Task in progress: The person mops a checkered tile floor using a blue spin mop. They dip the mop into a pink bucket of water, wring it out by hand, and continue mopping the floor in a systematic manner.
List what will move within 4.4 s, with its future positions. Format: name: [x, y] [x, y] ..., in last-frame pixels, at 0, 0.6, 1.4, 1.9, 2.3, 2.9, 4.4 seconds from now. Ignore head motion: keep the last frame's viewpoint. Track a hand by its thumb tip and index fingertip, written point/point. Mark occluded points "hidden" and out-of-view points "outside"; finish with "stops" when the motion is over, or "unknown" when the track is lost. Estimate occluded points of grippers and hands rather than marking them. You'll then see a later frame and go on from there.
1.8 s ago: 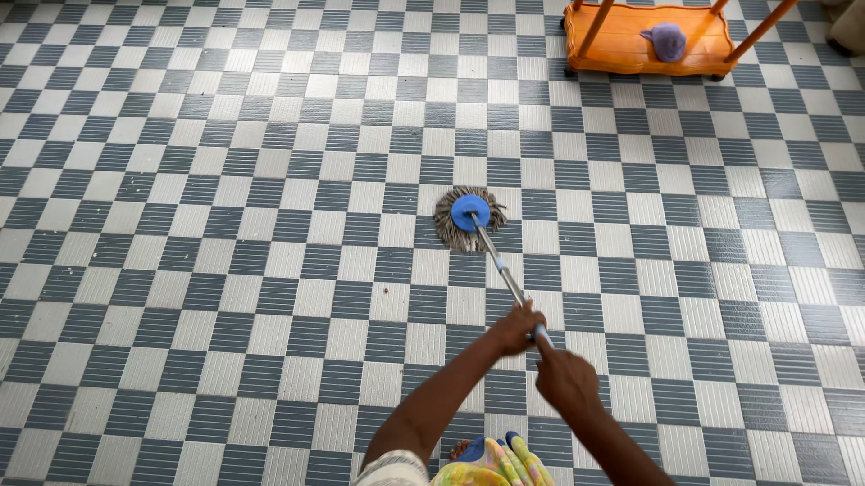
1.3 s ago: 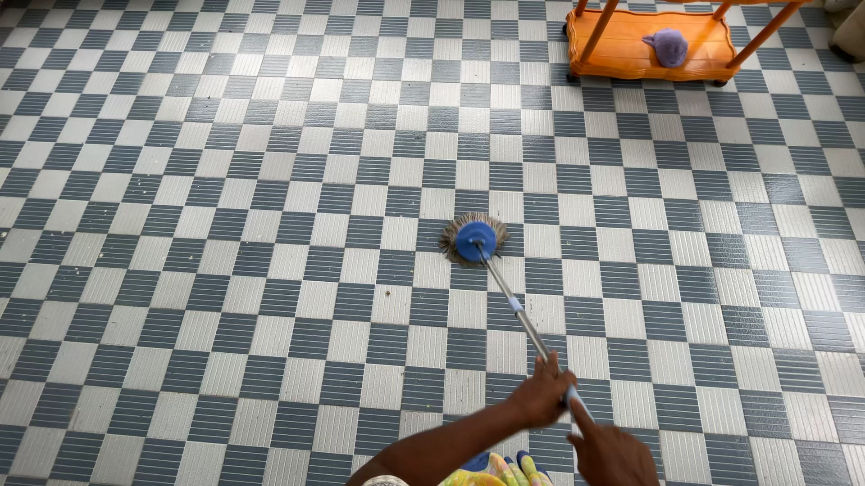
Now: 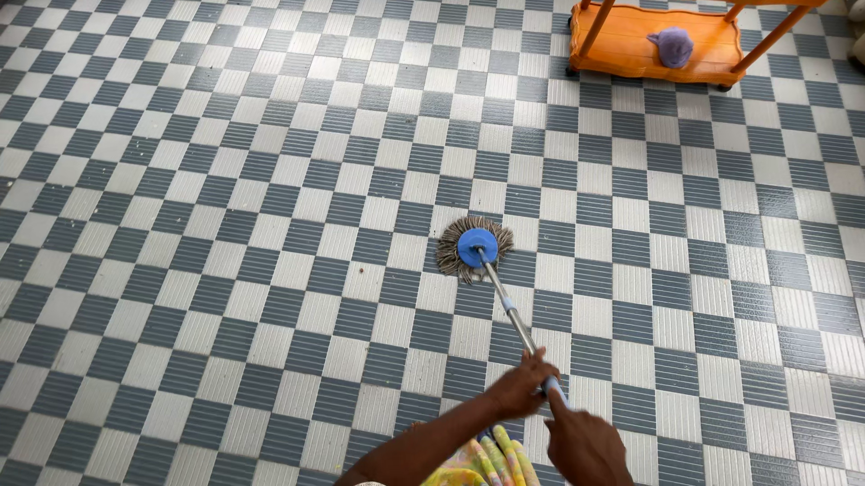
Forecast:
blue spin mop with metal handle: [504, 297] [517, 335] [503, 284] [519, 347] [530, 281] [519, 303] [495, 233]
left hand: [551, 395]/[558, 378] [581, 426]/[583, 413] [545, 344]/[545, 335] [574, 462]/[578, 442] [565, 361]/[569, 349] [557, 408]/[564, 389] [512, 312]/[522, 300]
right hand: [550, 429]/[555, 394] [589, 481]/[584, 431] [540, 384]/[538, 356] outside/[572, 452] [562, 394]/[562, 363] [549, 430]/[559, 404] [495, 322]/[503, 310]

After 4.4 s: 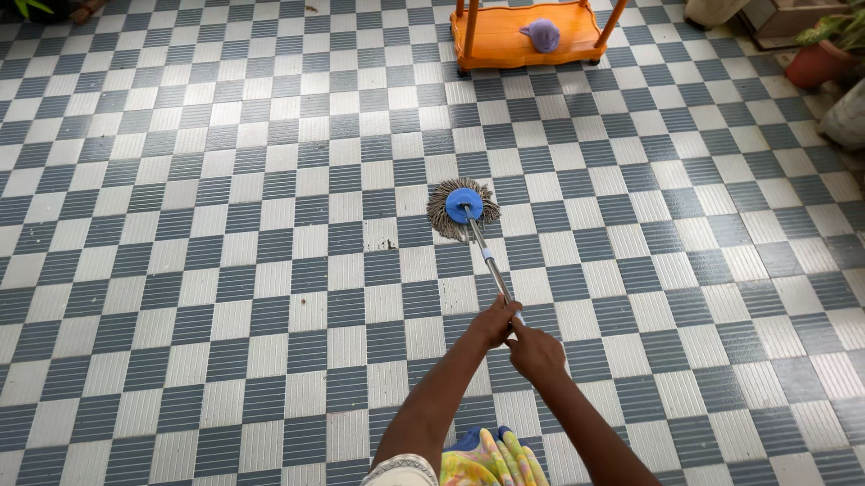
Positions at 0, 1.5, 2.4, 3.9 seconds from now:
blue spin mop with metal handle: [485, 250] [500, 303] [520, 282] [505, 248]
left hand: [516, 324]/[523, 309] [526, 405]/[532, 391] [561, 386]/[566, 366] [537, 323]/[539, 308]
right hand: [509, 342]/[513, 326] [512, 425]/[529, 392] [559, 401]/[566, 373] [543, 339]/[536, 315]

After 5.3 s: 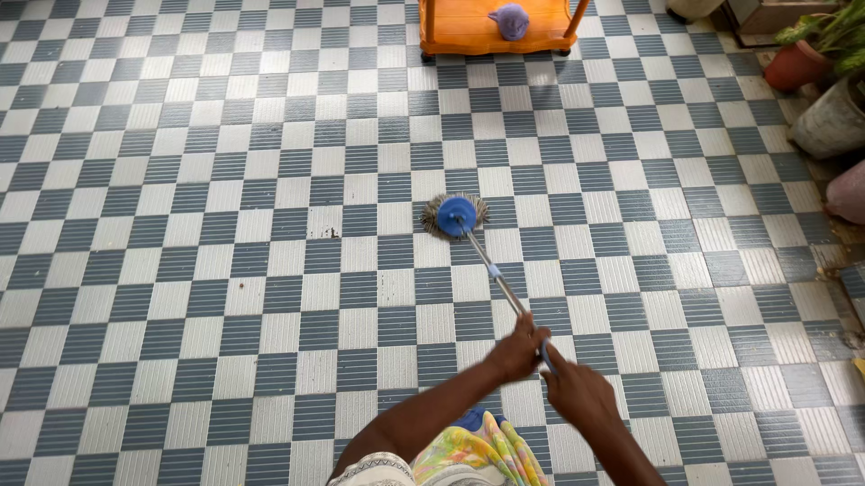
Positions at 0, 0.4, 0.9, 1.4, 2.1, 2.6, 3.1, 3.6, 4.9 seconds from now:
blue spin mop with metal handle: [489, 266] [517, 283] [515, 234] [517, 285] [507, 240] [522, 273] [527, 241] [543, 296] [554, 244]
left hand: [543, 358]/[547, 331] [554, 379]/[562, 354] [557, 313]/[561, 292] [569, 382]/[574, 363] [550, 321]/[555, 303] [554, 368]/[563, 349] [567, 319]/[573, 306] [570, 397]/[582, 381] [579, 315]/[585, 300]
right hand: [545, 376]/[545, 349] [556, 395]/[563, 366] [556, 320]/[556, 294] [572, 391]/[574, 366] [550, 334]/[553, 309] [556, 382]/[562, 356] [565, 333]/[568, 309] [571, 420]/[581, 390] [580, 327]/[583, 309]

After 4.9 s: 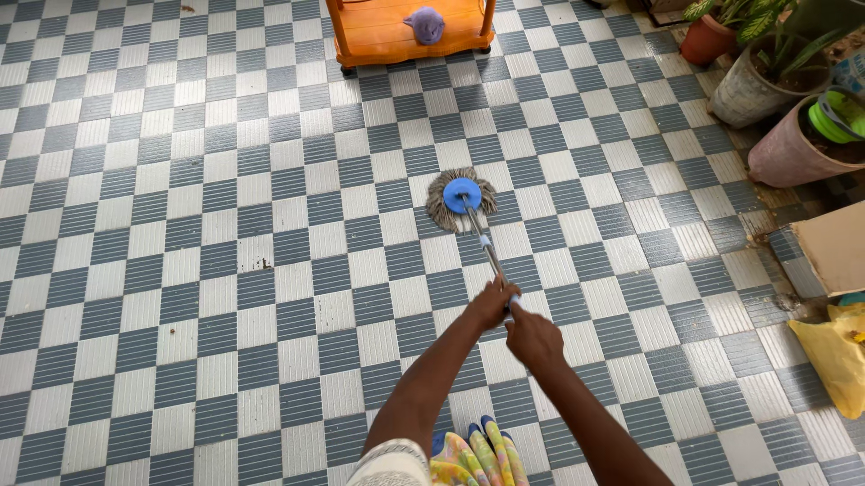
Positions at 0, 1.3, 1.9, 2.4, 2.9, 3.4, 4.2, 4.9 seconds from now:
blue spin mop with metal handle: [484, 239] [506, 246] [485, 245] [499, 247] [481, 229] [489, 217] [480, 216] [480, 189]
left hand: [514, 310]/[520, 294] [549, 324]/[551, 303] [514, 328]/[519, 309] [547, 337]/[549, 315] [514, 304]/[518, 284] [529, 304]/[532, 283] [517, 274]/[518, 261] [517, 156]/[511, 151]
right hand: [507, 326]/[511, 308] [546, 337]/[550, 313] [509, 342]/[515, 321] [552, 345]/[557, 322] [508, 305]/[514, 295] [524, 308]/[530, 290] [511, 279]/[517, 263] [528, 275]/[539, 257]

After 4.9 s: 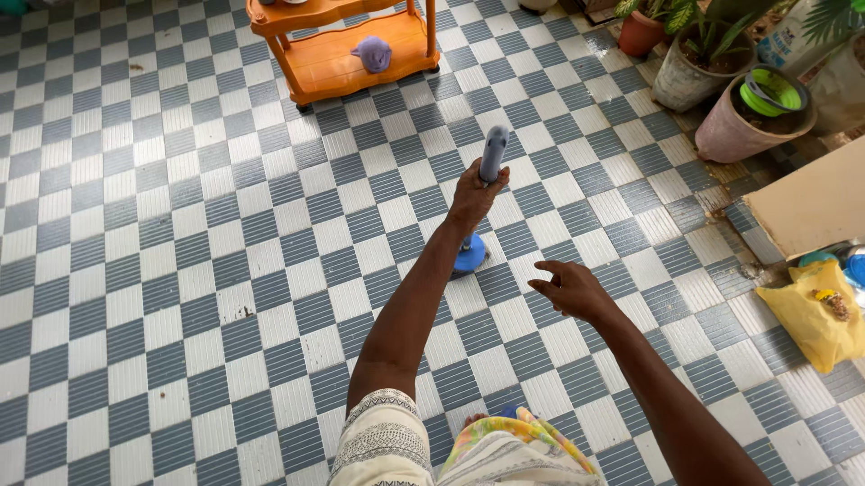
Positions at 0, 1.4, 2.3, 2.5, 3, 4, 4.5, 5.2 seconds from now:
blue spin mop with metal handle: [477, 205] outside outside outside outside outside outside outside
left hand: [511, 172]/[505, 167] outside outside outside outside unknown
right hand: [531, 285]/[540, 266] outside/[757, 479] outside outside outside outside outside outside

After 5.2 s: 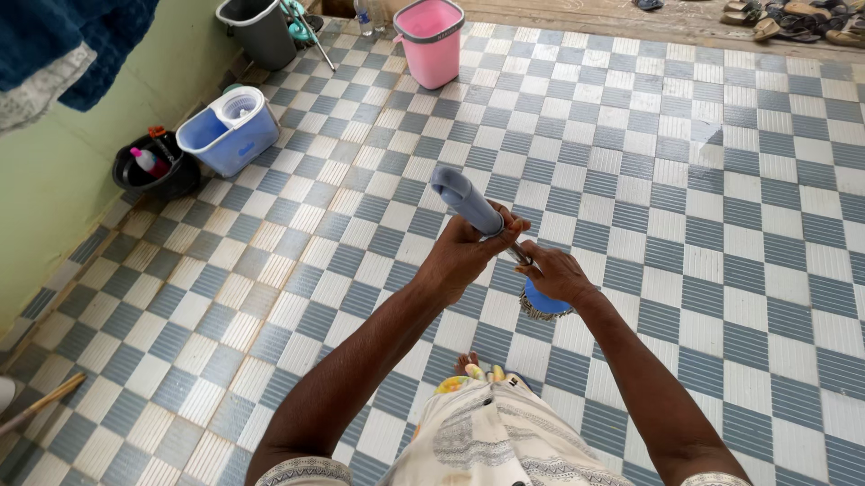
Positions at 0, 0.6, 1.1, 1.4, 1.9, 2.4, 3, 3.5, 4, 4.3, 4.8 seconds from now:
blue spin mop with metal handle: [507, 243] [498, 163] [505, 115] [508, 89] [522, 62] [511, 23] outside outside outside outside outside
left hand: [516, 233]/[515, 229] [499, 129]/[498, 130] [510, 75]/[508, 77] [512, 40]/[511, 43] [531, 12]/[528, 13] outside outside outside outside outside outside
right hand: [517, 268]/[524, 258] [509, 202]/[514, 192] [514, 157]/[515, 143] [515, 135]/[518, 124] [524, 112]/[527, 104] [515, 73]/[514, 61] [484, 19]/[482, 6] outside outside outside outside

